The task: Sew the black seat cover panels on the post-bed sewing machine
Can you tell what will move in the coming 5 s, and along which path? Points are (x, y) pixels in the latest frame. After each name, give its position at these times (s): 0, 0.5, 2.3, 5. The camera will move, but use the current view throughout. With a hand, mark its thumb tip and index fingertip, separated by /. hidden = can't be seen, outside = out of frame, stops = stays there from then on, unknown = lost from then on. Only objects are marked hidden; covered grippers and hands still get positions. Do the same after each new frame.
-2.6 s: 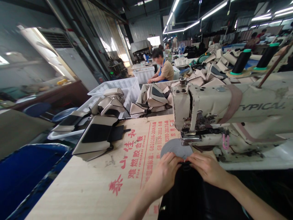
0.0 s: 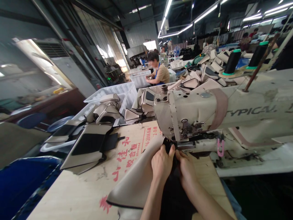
black and beige fabric panel with buckle strap: (156, 180) (156, 180) (159, 178) (135, 196)
left hand: (172, 146)/(168, 152) (172, 146)/(168, 153) (172, 144)/(168, 150) (145, 181)/(141, 176)
right hand: (175, 150)/(172, 150) (175, 149)/(174, 148) (178, 154)/(179, 162) unknown

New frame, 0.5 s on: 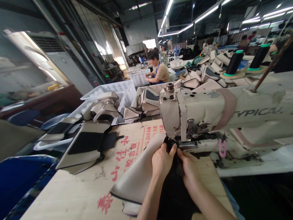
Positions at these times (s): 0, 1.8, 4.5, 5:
black and beige fabric panel with buckle strap: (158, 180) (161, 179) (135, 197) (152, 205)
left hand: (174, 146)/(169, 153) (173, 144)/(169, 151) (146, 182)/(142, 177) (155, 185)/(152, 176)
right hand: (177, 150)/(176, 148) (180, 154)/(181, 163) unknown

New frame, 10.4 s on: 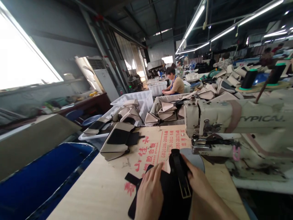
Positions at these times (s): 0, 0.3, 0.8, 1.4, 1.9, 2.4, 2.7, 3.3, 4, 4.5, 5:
black and beige fabric panel with buckle strap: (167, 189) (182, 185) (190, 189) (187, 191) (189, 184) (193, 177) (191, 175) (185, 189) (189, 178) (189, 175) (189, 174)
left hand: (155, 180)/(163, 165) (182, 157)/(183, 155) (184, 179)/(189, 155) (186, 187)/(189, 185) (187, 154)/(190, 155) (190, 146)/(191, 150) (183, 141)/(184, 143) (180, 160)/(190, 156) (194, 153)/(194, 155) (190, 154)/(196, 150) (189, 149)/(192, 151)
right hand: (190, 174)/(181, 154) (202, 175)/(189, 157) (204, 178)/(194, 162) (203, 177)/(194, 163) (208, 170)/(201, 158) (209, 171)/(202, 160) (209, 171)/(202, 159) (204, 171)/(197, 161) (201, 156)/(196, 156) (198, 156)/(195, 159) (197, 151)/(194, 148)

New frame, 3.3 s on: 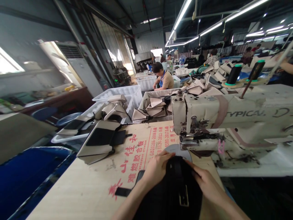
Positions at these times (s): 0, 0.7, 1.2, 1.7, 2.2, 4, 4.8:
black and beige fabric panel with buckle strap: (172, 193) (175, 181) (176, 178) (176, 177) (175, 179) (162, 156) (155, 162)
left hand: (167, 162)/(177, 157) (181, 154)/(181, 155) (177, 155)/(183, 149) (176, 150)/(179, 151) (176, 149)/(176, 153) unknown
right hand: (191, 171)/(184, 161) (188, 156)/(184, 155) (185, 156)/(182, 159) (184, 151)/(181, 147) (182, 151)/(179, 153) (182, 141)/(179, 143) (182, 146)/(180, 144)

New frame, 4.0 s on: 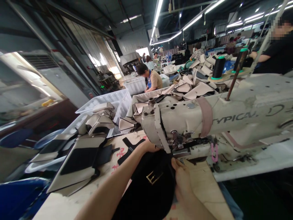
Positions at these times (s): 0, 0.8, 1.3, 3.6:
black and beige fabric panel with buckle strap: (149, 183) (141, 191) (137, 187) (138, 180)
right hand: (172, 158)/(169, 158) (172, 163)/(170, 159) (171, 162)/(170, 159) (211, 168)/(209, 168)

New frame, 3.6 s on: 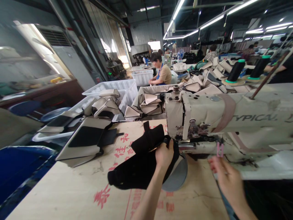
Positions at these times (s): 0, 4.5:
black and beige fabric panel with buckle strap: (142, 162) (109, 177)
left hand: (171, 141)/(170, 147) (138, 152)/(136, 154)

